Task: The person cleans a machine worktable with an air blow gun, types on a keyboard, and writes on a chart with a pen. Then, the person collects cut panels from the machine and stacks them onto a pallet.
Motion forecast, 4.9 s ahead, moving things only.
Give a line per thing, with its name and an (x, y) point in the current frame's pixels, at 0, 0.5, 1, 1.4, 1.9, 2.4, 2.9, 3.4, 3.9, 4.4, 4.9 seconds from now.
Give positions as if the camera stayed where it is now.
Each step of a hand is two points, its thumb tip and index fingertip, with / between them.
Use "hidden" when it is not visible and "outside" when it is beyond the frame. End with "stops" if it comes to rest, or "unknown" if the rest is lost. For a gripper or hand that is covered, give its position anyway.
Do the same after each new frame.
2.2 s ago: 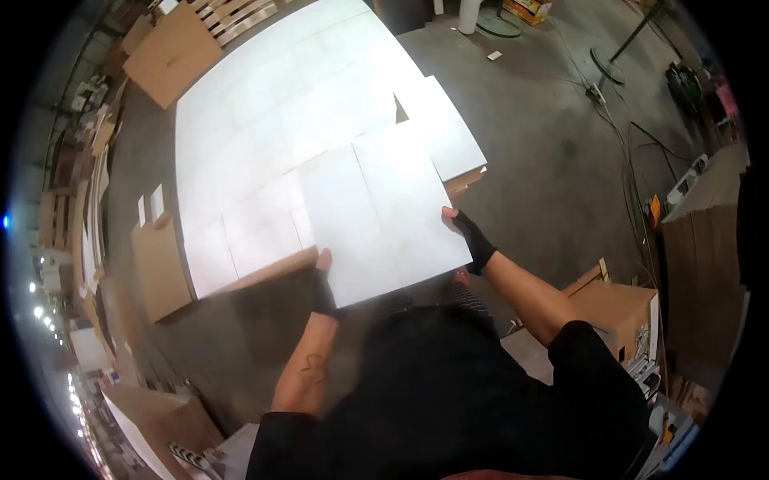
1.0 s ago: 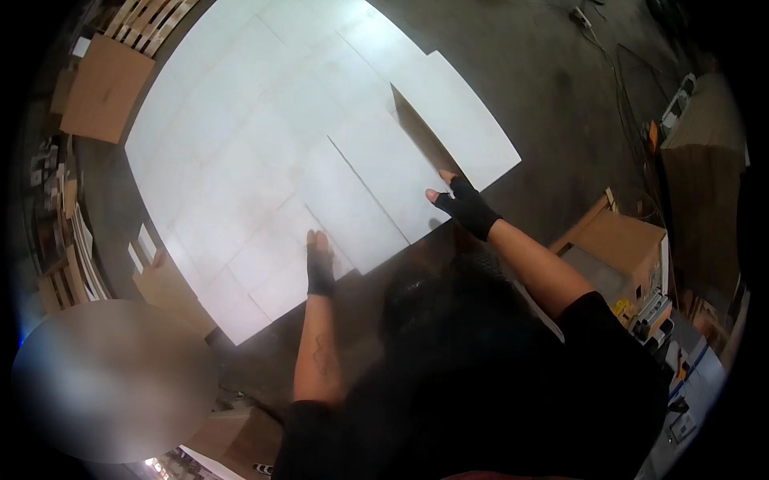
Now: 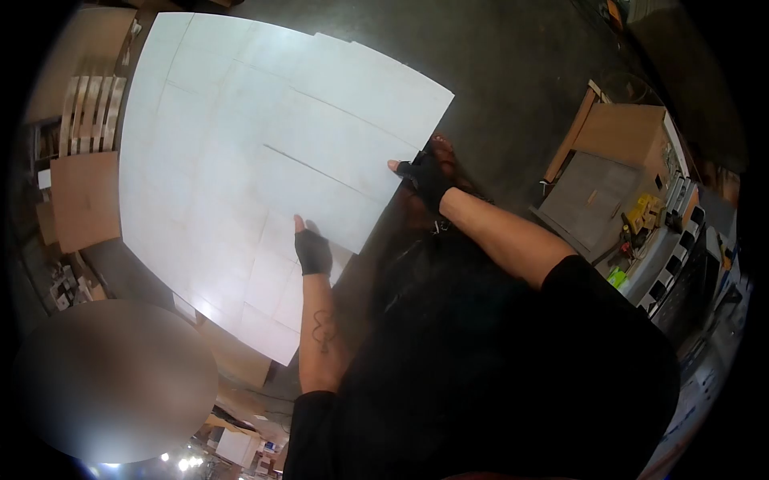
bundle of white panels, two stacks wide: (323, 173) (343, 166) (365, 156) (362, 132) (351, 143) (348, 157) (353, 188) (353, 188) hidden hidden hidden
left hand: (294, 218)/(314, 214) (302, 215)/(309, 203) (291, 210)/(313, 208) (294, 206)/(313, 204) (286, 210)/(302, 210) (294, 216)/(311, 211) (302, 231)/(301, 226) (528, 300)/(539, 272) (576, 369)/(582, 353) (614, 376)/(614, 366) (631, 370)/(630, 361)
right hand: (392, 165)/(400, 160) (398, 159)/(404, 150) (410, 58)/(415, 65) (403, 78)/(408, 70) (396, 79)/(402, 68) (420, 92)/(427, 85) (468, 116)/(482, 102) (547, 325)/(546, 321) (583, 421)/(584, 412) (603, 419)/(603, 413) (620, 409)/(622, 403)

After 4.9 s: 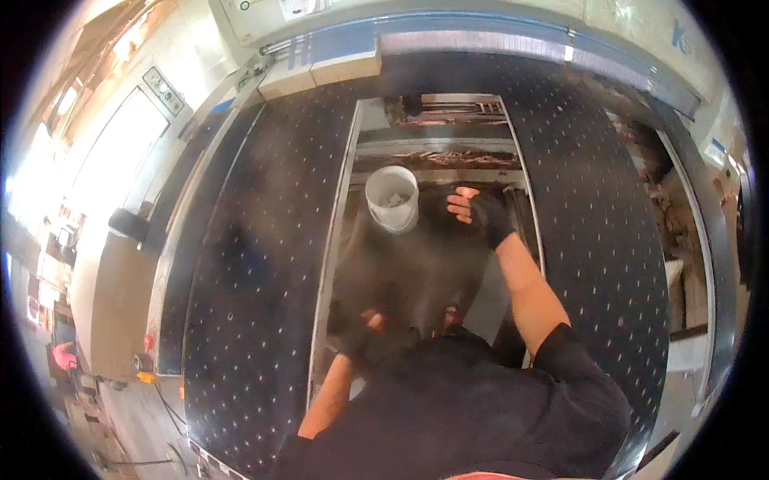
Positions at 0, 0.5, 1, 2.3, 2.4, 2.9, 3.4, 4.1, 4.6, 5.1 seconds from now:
bundle of white panels, three stacks wide: (346, 64) (346, 64) (346, 64) (346, 64) (346, 64) (346, 64) (342, 62) (346, 71) (346, 74) (353, 83)
left hand: (376, 318)/(375, 312) (366, 217)/(360, 213) (344, 131)/(352, 134) (363, 97)/(359, 105) (363, 99)/(358, 107) (362, 100)/(357, 109) (353, 102)/(350, 112) (358, 89)/(350, 93) (343, 88)/(332, 96) (347, 88)/(333, 98)
right hand: (470, 193)/(457, 192) (412, 106)/(406, 111) (416, 70)/(408, 72) (392, 41)/(390, 45) (391, 41)/(389, 45) (380, 45)/(379, 50) (366, 39)/(371, 47) (378, 40)/(379, 46) (378, 41)/(377, 47) (395, 58)/(391, 57)

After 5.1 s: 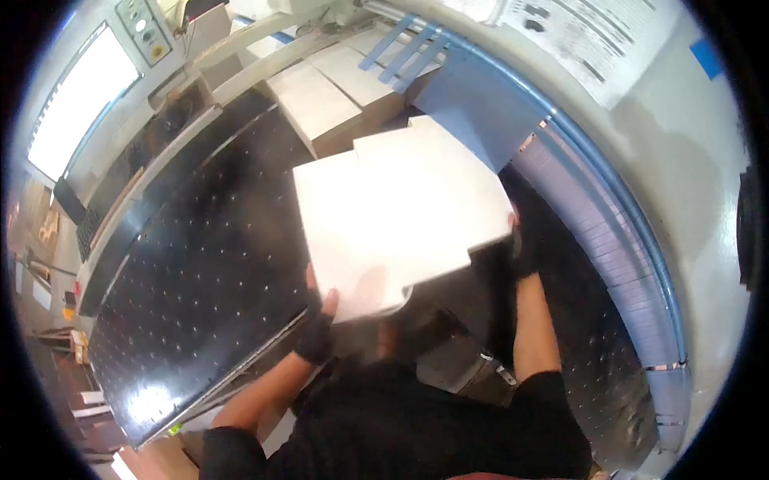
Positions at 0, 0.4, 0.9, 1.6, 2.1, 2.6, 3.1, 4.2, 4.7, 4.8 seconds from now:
bundle of white panels, three stacks wide: (402, 216) (246, 302) (128, 354) (80, 342) (86, 344) (89, 345) (109, 320) (87, 362) (117, 441) (117, 450)
left hand: (337, 291)/(319, 262) (200, 387)/(199, 361) (145, 410)/(149, 397) (98, 366)/(95, 352) (100, 365)/(95, 352) (95, 365)/(96, 351) (95, 354)/(97, 342) (103, 365)/(109, 360) (148, 446)/(146, 429) (150, 447)/(147, 431)
right hand: (510, 217)/(511, 202) (378, 309)/(378, 280) (170, 363)/(172, 337) (130, 310)/(129, 293) (125, 312)/(127, 297) (128, 307)/(131, 290) (110, 355)/(114, 348) (145, 320)/(148, 308) (250, 405)/(249, 395) (237, 411)/(229, 404)

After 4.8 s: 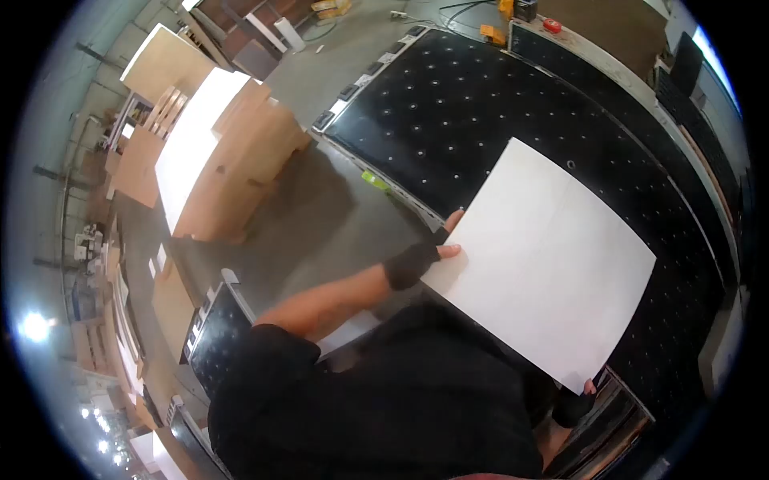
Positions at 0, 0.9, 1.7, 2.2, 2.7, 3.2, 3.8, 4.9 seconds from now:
bundle of white panels, three stacks wide: (542, 262) (549, 264) (319, 171) (212, 114) (186, 100) (233, 40) (255, 4) (215, 40)
left hand: (459, 246)/(461, 214) (465, 230)/(480, 242) (266, 183)/(284, 185) (176, 154)/(194, 150) (162, 133)/(177, 130) (209, 61)/(221, 62) (234, 20)/(244, 20) (203, 53)/(209, 53)
right hand: (589, 384)/(586, 365) (607, 349)/(597, 338) (418, 235)/(418, 253) (278, 86)/(276, 90) (224, 64)/(223, 69) (266, 18)/(264, 21) outside (233, 21)/(234, 21)

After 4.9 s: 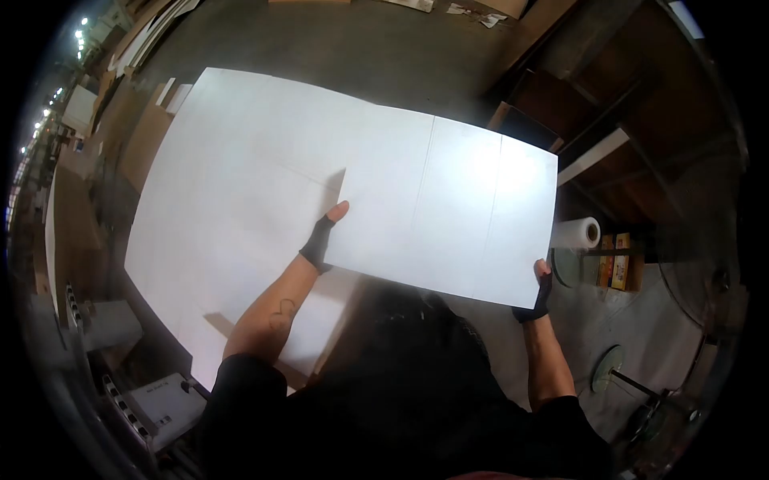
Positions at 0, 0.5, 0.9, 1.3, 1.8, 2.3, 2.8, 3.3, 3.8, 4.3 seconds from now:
bundle of white panels, three stacks wide: (442, 204) (392, 154) (388, 159) (388, 161) (388, 163) (389, 154) (387, 148) (390, 146) (410, 153) (395, 147)
left hand: (344, 201)/(368, 203) (313, 130)/(330, 140) (317, 131)/(328, 145) (315, 131)/(314, 146) (319, 131)/(309, 131) (322, 125)/(307, 130) (314, 122)/(306, 131) (312, 115)/(298, 125) (396, 237)/(397, 238) (426, 195)/(452, 193)
right hand: (542, 259)/(537, 269) (469, 175)/(467, 183) (461, 184)/(459, 193) (450, 185)/(441, 187) (456, 188)/(447, 192) (441, 168)/(442, 166) (434, 158)/(432, 167) (454, 154)/(440, 162) (478, 110)/(473, 120) (473, 117)/(463, 116)

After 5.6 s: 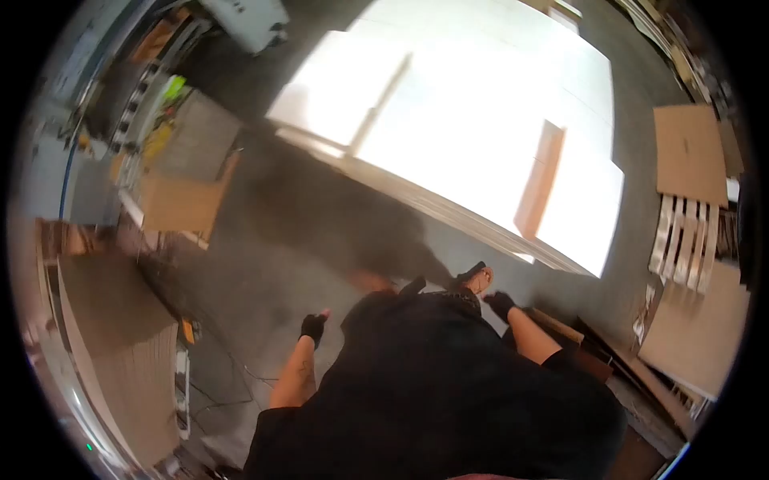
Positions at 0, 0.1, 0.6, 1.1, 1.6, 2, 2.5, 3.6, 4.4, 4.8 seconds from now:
left hand: (328, 310)/(322, 316) (310, 302)/(308, 308) (209, 187)/(211, 194) (184, 152)/(187, 162) (174, 35)/(178, 39) (167, 20)/(169, 26) (145, 28)/(146, 34) (121, 48)/(121, 55) (116, 51)/(117, 57) (109, 58)/(108, 63)
right hand: (481, 300)/(488, 301) (443, 261)/(447, 260) (261, 67)/(269, 69) (234, 24)/(241, 27) (221, 1)/(228, 5) outside (155, 5)/(157, 9) (121, 40)/(120, 41) (108, 55)/(110, 58) (110, 55)/(111, 58)

